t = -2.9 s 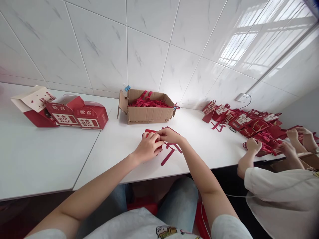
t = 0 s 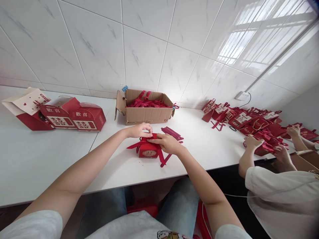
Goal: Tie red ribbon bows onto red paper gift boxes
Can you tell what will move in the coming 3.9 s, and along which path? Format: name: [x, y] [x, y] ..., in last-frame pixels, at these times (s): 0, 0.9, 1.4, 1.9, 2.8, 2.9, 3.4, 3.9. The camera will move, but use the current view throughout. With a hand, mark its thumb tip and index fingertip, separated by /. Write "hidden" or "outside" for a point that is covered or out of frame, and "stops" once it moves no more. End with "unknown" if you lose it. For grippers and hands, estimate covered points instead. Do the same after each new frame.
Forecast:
right hand: [159, 142]/[147, 141] [160, 144]/[149, 145] [160, 139]/[153, 135] [158, 136]/[158, 134] [154, 140]/[153, 138] [152, 139]/[152, 139] [151, 142]/[152, 144] [151, 143]/[153, 145]

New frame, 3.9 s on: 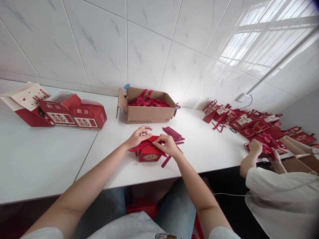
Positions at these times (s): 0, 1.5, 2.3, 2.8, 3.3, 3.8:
left hand: [152, 134]/[146, 139] [157, 146]/[155, 147] [156, 147]/[153, 149] [148, 135]/[147, 128] [149, 150]/[144, 160] [152, 158]/[150, 162]
right hand: [153, 143]/[154, 145] [156, 135]/[157, 133] [160, 135]/[166, 134] [172, 141]/[171, 134] [154, 143]/[155, 145] [160, 157]/[164, 134]

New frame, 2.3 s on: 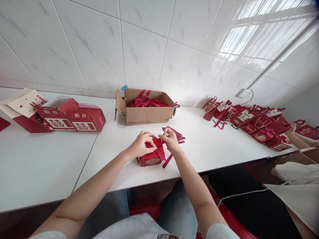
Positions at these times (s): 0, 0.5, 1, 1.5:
left hand: [156, 148]/[153, 150] [147, 136]/[146, 130] [148, 152]/[144, 162] [152, 159]/[151, 164]
right hand: [160, 136]/[166, 135] [172, 142]/[171, 135] [154, 144]/[155, 146] [160, 158]/[163, 134]

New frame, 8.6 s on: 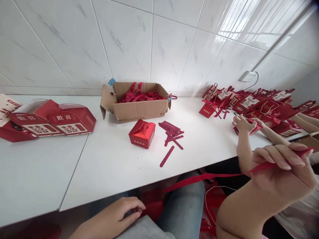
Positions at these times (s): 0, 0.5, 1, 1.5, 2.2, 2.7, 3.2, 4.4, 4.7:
red paper gift box: [142, 135] [145, 133] [141, 130] [143, 131] [143, 131] [142, 125] [144, 130] [146, 133] [146, 134]
red satin ribbon: [204, 177] [170, 145] [166, 141] [162, 141] [161, 142] [151, 132] [153, 134] [158, 144] [158, 143]
left hand: [139, 213]/[145, 211] [150, 137]/[138, 124] [136, 125]/[137, 115] [140, 129]/[141, 128] [143, 125]/[144, 129] [143, 102]/[142, 106] [140, 122]/[135, 122] [142, 115]/[136, 121] [141, 115]/[136, 121]
right hand: [300, 146]/[298, 148] [157, 116]/[162, 115] [152, 120]/[156, 118] [149, 125]/[152, 124] [147, 126]/[149, 124] [147, 107]/[144, 116] [149, 107]/[149, 111] [143, 121]/[145, 125] [144, 121]/[145, 125]

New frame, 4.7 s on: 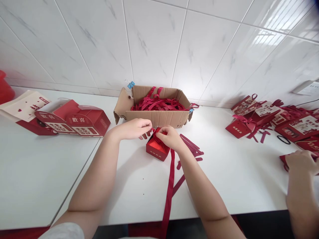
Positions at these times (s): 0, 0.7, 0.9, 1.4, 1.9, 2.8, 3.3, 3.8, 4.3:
red satin ribbon: [172, 169] [172, 167] [172, 164] [151, 126] [147, 128] [144, 156] [152, 154] [156, 142] [154, 145]
left hand: [156, 128]/[149, 134] [156, 126]/[151, 132] [148, 107]/[148, 114] [108, 87]/[113, 94] [110, 94]/[114, 101] [117, 95]/[118, 105] [165, 89]/[147, 103] [168, 95]/[163, 74] [169, 89]/[160, 84]
right hand: [158, 134]/[159, 139] [158, 134]/[158, 138] [162, 129]/[162, 131] [170, 154]/[180, 148] [182, 168]/[186, 165] [210, 130]/[201, 131] [209, 115]/[198, 116] [212, 111]/[200, 111] [213, 113]/[198, 114]

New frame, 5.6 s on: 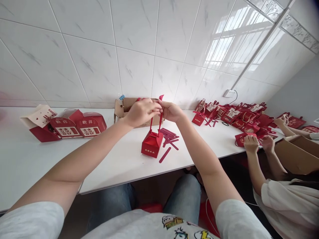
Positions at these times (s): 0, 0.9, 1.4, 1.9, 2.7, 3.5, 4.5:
red satin ribbon: [160, 119] [160, 120] [155, 127] [158, 139] [157, 138] [155, 139] [160, 137]
left hand: [160, 112]/[160, 109] [163, 104]/[164, 106] [141, 111]/[139, 113] [131, 126]/[129, 120] [154, 134]/[144, 137] [151, 138]/[140, 136] [159, 135]/[159, 137]
right hand: [157, 100]/[155, 104] [161, 110]/[157, 112] [176, 135]/[173, 137] [189, 145]/[189, 139] [161, 139]/[166, 142] [162, 140]/[168, 145] [163, 137]/[159, 134]

